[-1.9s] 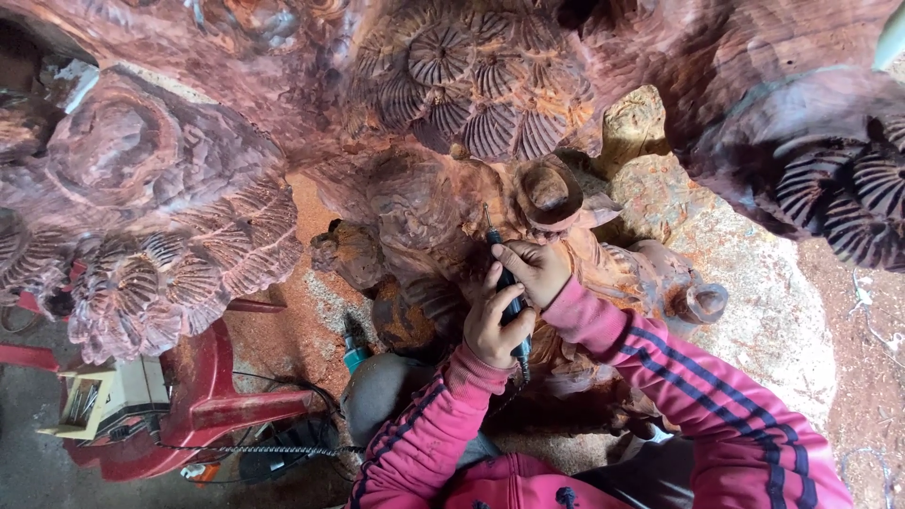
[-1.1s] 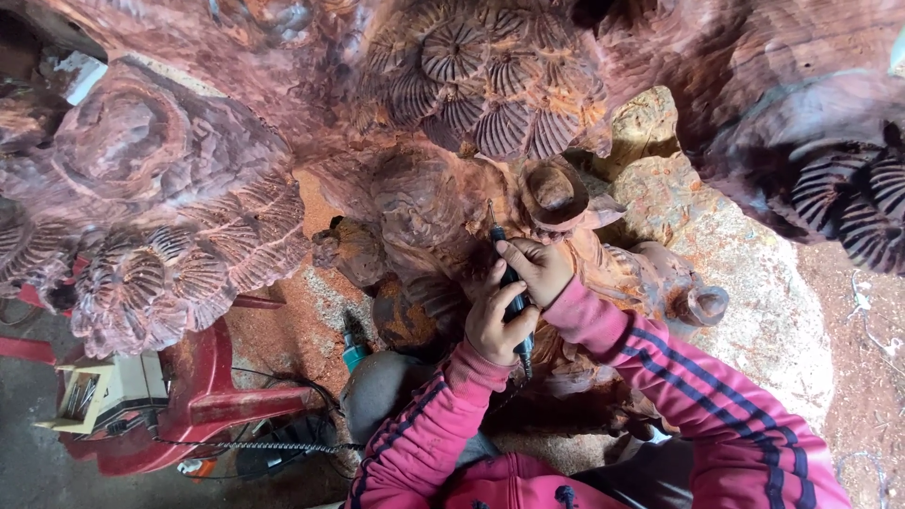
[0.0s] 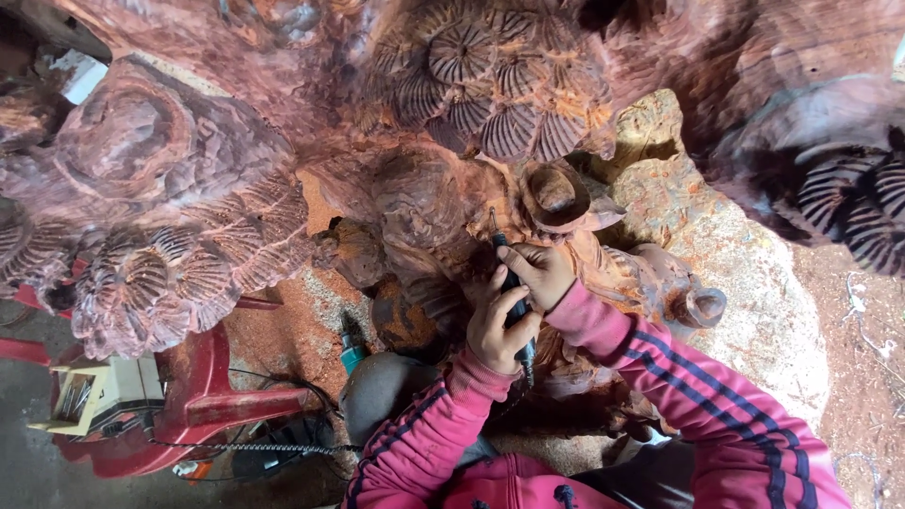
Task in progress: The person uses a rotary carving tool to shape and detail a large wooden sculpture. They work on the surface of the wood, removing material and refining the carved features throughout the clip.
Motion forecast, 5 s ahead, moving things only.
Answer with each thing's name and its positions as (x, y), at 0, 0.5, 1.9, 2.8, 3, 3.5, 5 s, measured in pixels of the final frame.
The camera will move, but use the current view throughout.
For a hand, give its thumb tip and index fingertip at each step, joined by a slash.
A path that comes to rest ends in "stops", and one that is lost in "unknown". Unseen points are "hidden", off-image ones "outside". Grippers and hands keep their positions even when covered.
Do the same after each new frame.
black rotary carving handpiece: (515, 294) (505, 294) (468, 275) (468, 283) (468, 285) (522, 306) (536, 298)
left hand: (537, 315)/(536, 317) (521, 313)/(525, 322) (480, 286)/(488, 285) (476, 296)/(484, 294) (478, 299)/(485, 297) (522, 330)/(525, 332) (524, 317)/(524, 322)
right hand: (501, 249)/(510, 277) (506, 247)/(513, 275) (499, 235)/(483, 242) (501, 238)/(486, 249) (499, 242)/(486, 259) (545, 254)/(542, 271) (575, 245)/(563, 253)

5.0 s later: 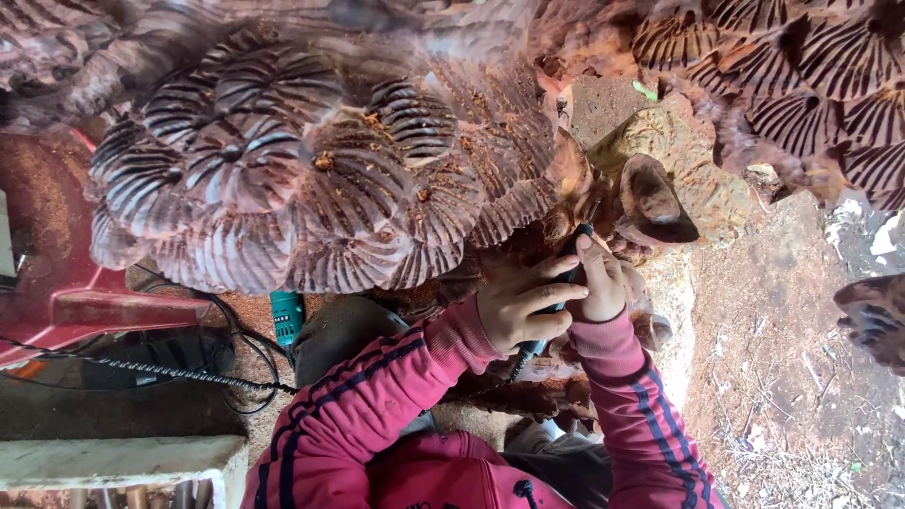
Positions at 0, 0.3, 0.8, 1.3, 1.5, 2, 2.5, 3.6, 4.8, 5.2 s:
left hand: (576, 316)/(567, 319) (576, 316)/(567, 316) (574, 321)/(567, 320) (577, 318)/(567, 319) (578, 323)/(570, 325) (578, 322)/(567, 326) (580, 333)/(571, 334) (581, 327)/(573, 329) (586, 323)/(578, 323) (583, 319)/(575, 320)
right hand: (591, 245)/(572, 248) (592, 243)/(575, 240) (586, 247)/(567, 247) (593, 247)/(573, 244) (592, 249)/(571, 239) (594, 254)/(571, 259) (586, 259)/(565, 267) (592, 260)/(576, 268) (599, 252)/(581, 246) (592, 247)/(572, 250)

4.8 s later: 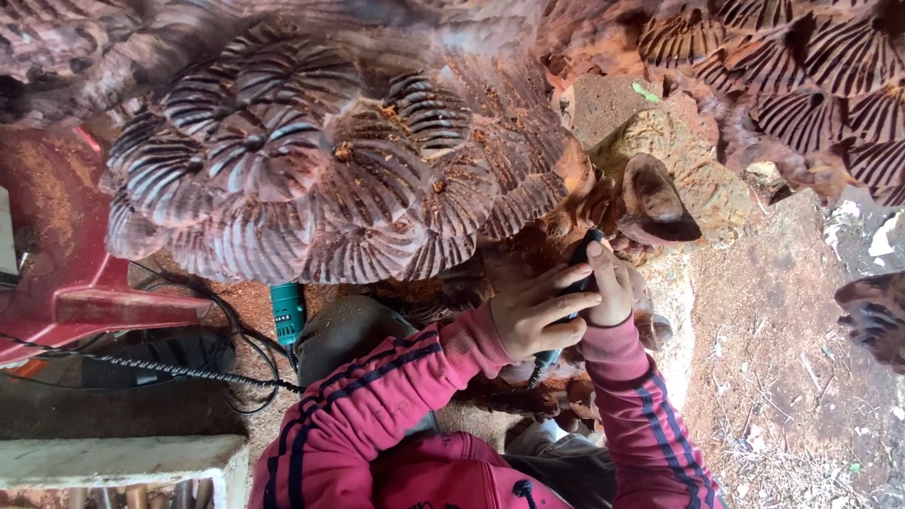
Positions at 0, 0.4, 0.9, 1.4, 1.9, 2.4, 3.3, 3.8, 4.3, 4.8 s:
black rotary carving handpiece: (568, 294) (567, 292) (567, 315) (573, 326) (576, 328) (579, 334) (578, 330) stops
left hand: (589, 321)/(581, 321) (586, 316)/(578, 318) (589, 340)/(580, 344) (598, 345)/(583, 356) (596, 342)/(579, 355) (596, 334)/(577, 351) (594, 336)/(575, 353) (592, 329)/(576, 346) (598, 339)/(581, 351) (594, 343)/(576, 351)
right hand: (600, 251)/(582, 245) (594, 246)/(574, 249) (585, 260)/(572, 277) (585, 257)/(569, 282) (596, 249)/(582, 272) (598, 259)/(582, 278) (595, 258)/(579, 274) (605, 264)/(588, 278) (589, 254)/(573, 260) (592, 260)/(576, 280)

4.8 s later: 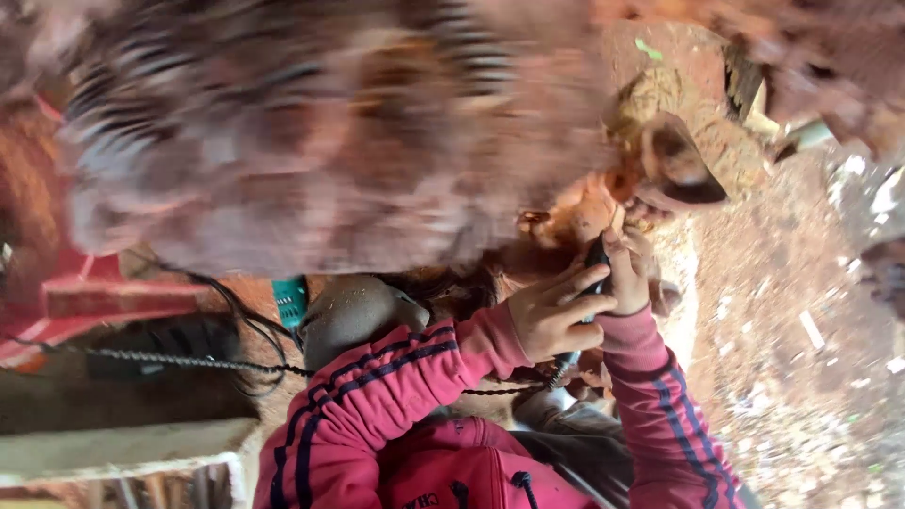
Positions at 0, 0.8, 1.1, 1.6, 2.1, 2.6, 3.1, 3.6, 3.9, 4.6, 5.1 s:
black rotary carving handpiece: (584, 300) (512, 278) (511, 275) (513, 269) (522, 277) (502, 269) (514, 258) (510, 257) (507, 287) (536, 312) (510, 316)
left hand: (605, 316)/(587, 325) (542, 300)/(540, 308) (528, 293)/(524, 300) (536, 291)/(533, 297) (518, 291)/(521, 301) (482, 277)/(477, 280) (539, 284)/(532, 290) (548, 293)/(542, 294) (543, 318)/(556, 326) outside outside
right hand: (599, 230)/(583, 251) (534, 220)/(526, 244) (544, 224)/(540, 255) (543, 215)/(529, 234) (568, 225)/(548, 246) (563, 226)/(545, 246) (549, 205)/(513, 219) (532, 198)/(501, 201) (525, 221)/(497, 218) (587, 278)/(563, 277) (543, 269)/(528, 275)

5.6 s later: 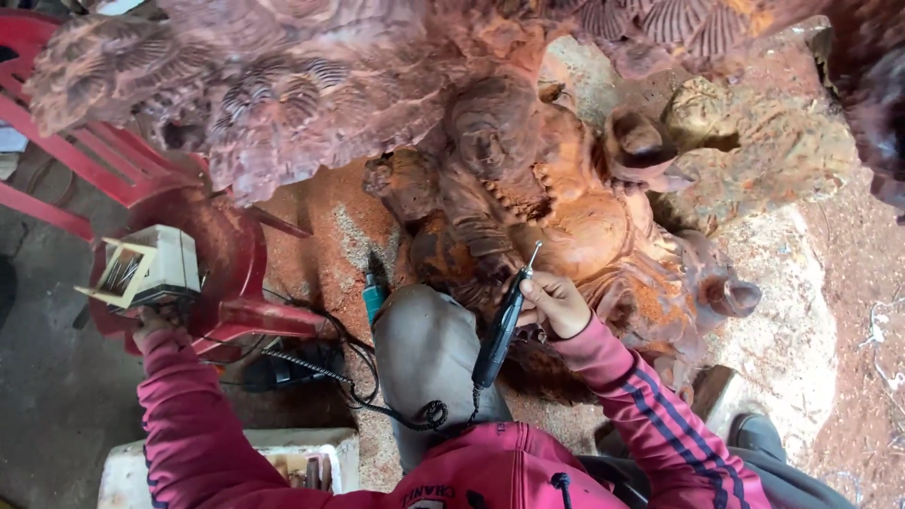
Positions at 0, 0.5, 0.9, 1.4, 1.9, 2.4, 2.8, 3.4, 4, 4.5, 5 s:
black rotary carving handpiece: (502, 328) (503, 329) (507, 325) (529, 334) (536, 340) (537, 353) (536, 358) (539, 350) (543, 348) (539, 347) (528, 341)
left hand: (130, 293)/(154, 304) (150, 324)/(145, 318) (502, 360)/(491, 329) (544, 365)/(533, 370) (550, 375)/(535, 386) (546, 392)/(537, 398) (543, 401)/(528, 405) (548, 390)/(533, 397) (555, 398)/(532, 404) (551, 385)/(528, 390) (536, 371)/(525, 373)
right hand: (523, 285)/(507, 295) (522, 291)/(502, 294) (523, 291)/(510, 292) (536, 302)/(524, 304) (541, 327)/(529, 323) (547, 336)/(530, 335) (574, 315)/(537, 304) (574, 284)/(563, 287) (522, 366)/(522, 386) (506, 366)/(526, 380) (560, 287)/(541, 294)

